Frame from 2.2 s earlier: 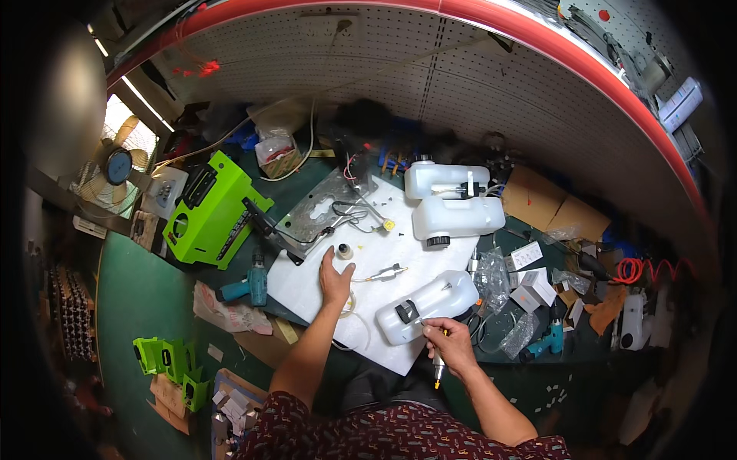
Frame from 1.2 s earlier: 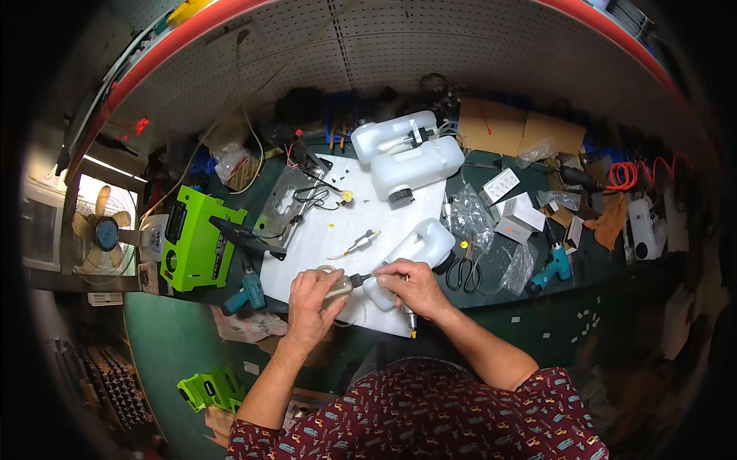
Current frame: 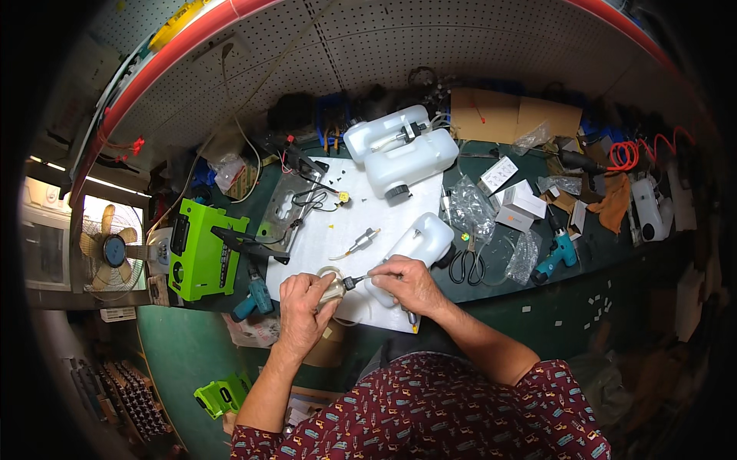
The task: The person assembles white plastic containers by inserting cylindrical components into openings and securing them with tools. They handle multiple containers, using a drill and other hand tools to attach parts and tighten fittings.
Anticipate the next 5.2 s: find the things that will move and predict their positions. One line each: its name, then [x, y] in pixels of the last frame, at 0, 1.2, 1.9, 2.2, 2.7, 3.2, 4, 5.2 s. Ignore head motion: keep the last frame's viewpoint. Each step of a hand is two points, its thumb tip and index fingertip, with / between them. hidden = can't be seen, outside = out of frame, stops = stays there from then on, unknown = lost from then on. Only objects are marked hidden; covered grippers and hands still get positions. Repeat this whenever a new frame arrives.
small bottle with black nozzle: [337, 289] [303, 256] [305, 250] stops
white plastic tank: [412, 250] [412, 250] [412, 250] [413, 259] [412, 260] [411, 262] [407, 268] [409, 268]
cylindrical metal pump: [412, 316] [426, 301] [445, 295] hidden hidden hidden hidden hidden
short clear tube: [366, 277] hidden [413, 262] [407, 239] [407, 241] [409, 241] [406, 247] [409, 248]
left hand: [336, 304]/[332, 278] [311, 259]/[297, 248] [398, 250]/[402, 252] [401, 243]/[399, 248] [401, 246]/[399, 251] [403, 246]/[403, 252] [400, 251]/[401, 253] [406, 251]/[407, 257]
right hand: [375, 280]/[370, 275] [408, 268]/[406, 266] [419, 261]/[425, 255] [425, 240]/[442, 217] [423, 242]/[436, 228] [422, 243]/[434, 229] [417, 247]/[435, 232] [417, 246]/[436, 233]

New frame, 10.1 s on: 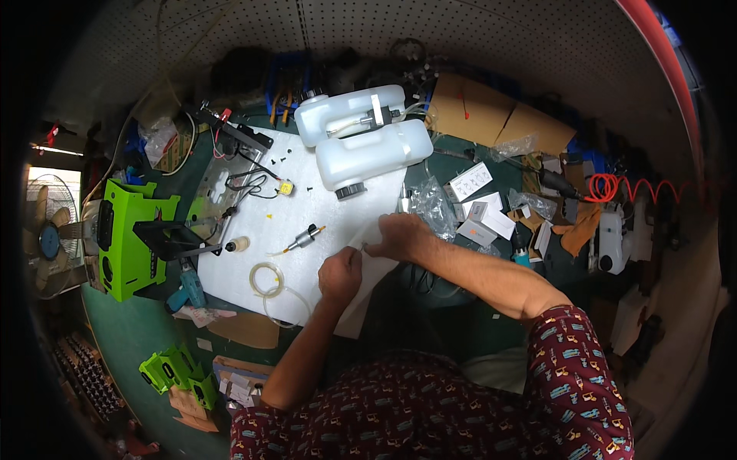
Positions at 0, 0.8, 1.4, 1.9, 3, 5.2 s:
white plastic tank: [370, 270] [372, 274] [355, 294] [355, 294] [355, 294] [364, 256]
cylindrical metal pump: hidden hidden [422, 274] [347, 297] [334, 365] [325, 296]
left hand: [357, 253]/[355, 253] [357, 252]/[355, 252] [314, 274]/[323, 271] [344, 303]/[352, 297] [347, 364]/[344, 349] [331, 307]/[321, 303]
right hand: [368, 249]/[389, 233] [367, 250]/[387, 232] [393, 213]/[395, 225] [353, 251]/[333, 251] [361, 356]/[375, 344] [341, 294]/[348, 269]

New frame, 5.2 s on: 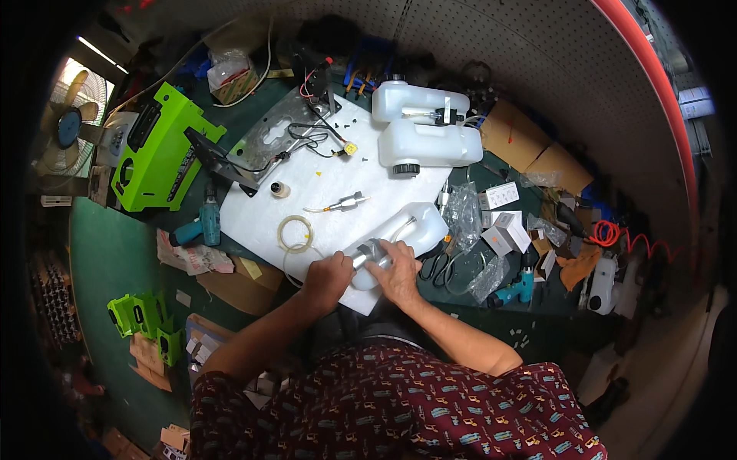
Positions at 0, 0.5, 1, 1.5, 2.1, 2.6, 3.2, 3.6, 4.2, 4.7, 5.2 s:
white plastic tank: [397, 236] [400, 237] [397, 242] [398, 240] [391, 246] [382, 244] [381, 247] [381, 247] [384, 244] [374, 243] [371, 245]
cylindrical metal pump: [358, 261] [363, 257] [361, 258] [365, 254] [374, 251] stops
short clear tube: [402, 229] [402, 229] [402, 229] [402, 229] [402, 229] [402, 229] [402, 229] [402, 229] [383, 236] hidden hidden
black-handled scissors: [438, 266] [438, 266] [438, 266] [438, 266] hidden hidden [441, 265] [441, 264] [383, 289] [403, 264] [403, 263]
left hand: [353, 277]/[346, 270] [361, 267]/[354, 258] [357, 272]/[349, 266] [360, 268]/[351, 264] [352, 268]/[347, 259] [302, 236]/[303, 232] [429, 282]/[428, 275] [434, 283]/[429, 273] [390, 314]/[380, 302] [415, 276]/[406, 274] [417, 271]/[411, 271]
right hand: [368, 267]/[380, 244] [370, 264]/[383, 241] [369, 268]/[380, 244] [369, 265]/[380, 242] [406, 243]/[400, 233] [398, 238]/[395, 229] [439, 266]/[444, 260] [461, 265]/[466, 255] [395, 233]/[391, 229] [389, 232]/[388, 228] [388, 237]/[388, 231]

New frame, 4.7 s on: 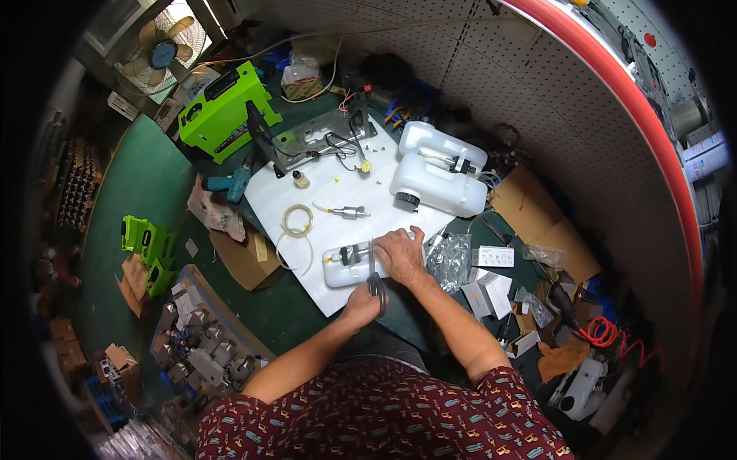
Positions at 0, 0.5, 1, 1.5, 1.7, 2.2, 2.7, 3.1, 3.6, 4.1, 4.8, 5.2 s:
small bottle with black nozzle: [299, 179] [299, 179] [299, 179] [299, 179] [299, 179] [299, 177] [346, 237] [351, 239] [351, 239] [331, 217] [300, 175] [300, 175]
white plastic tank: [364, 260] [361, 261] [360, 262] [366, 264] [375, 267] [373, 270] [371, 268] [370, 266] [368, 268] [367, 267] [368, 271] [382, 271]
cylindrical metal pump: [348, 255] [348, 255] [348, 255] [348, 255] [348, 255] [348, 255] [348, 255] [348, 255] [348, 255] [348, 255] [348, 255] [365, 253]
black-handled scissors: [374, 279] [375, 278] [370, 281] [276, 238] [277, 209] [271, 210] stops
left hand: [384, 298]/[379, 295] [388, 294]/[384, 294] [375, 298]/[375, 297] [283, 256]/[269, 249] [279, 225]/[270, 217] [311, 188]/[305, 177] [348, 255]/[350, 235] [348, 255]/[351, 235] [347, 254]/[348, 234] [333, 228]/[332, 210] [301, 190]/[291, 177] [370, 269]/[366, 246]

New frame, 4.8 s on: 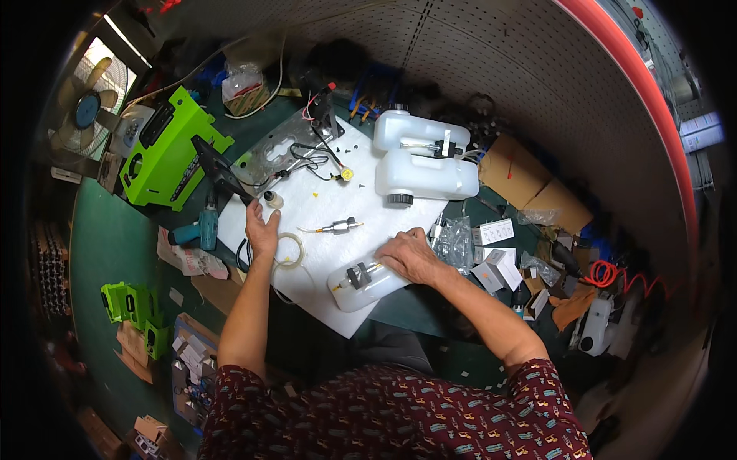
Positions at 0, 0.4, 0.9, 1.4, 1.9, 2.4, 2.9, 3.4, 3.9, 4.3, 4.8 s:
white plastic tank: [372, 278] [385, 274] [388, 276] stops
cylindrical metal pump: [357, 276] [371, 269] stops
left hand: [276, 213]/[260, 201] [378, 280]/[367, 258] [374, 272]/[370, 265] [379, 275]/[372, 267] unknown
right hand: [384, 260]/[380, 258] [383, 261]/[381, 259] [389, 260]/[390, 258] [395, 264]/[394, 262] [403, 265]/[401, 262] [397, 264]/[399, 265] stops

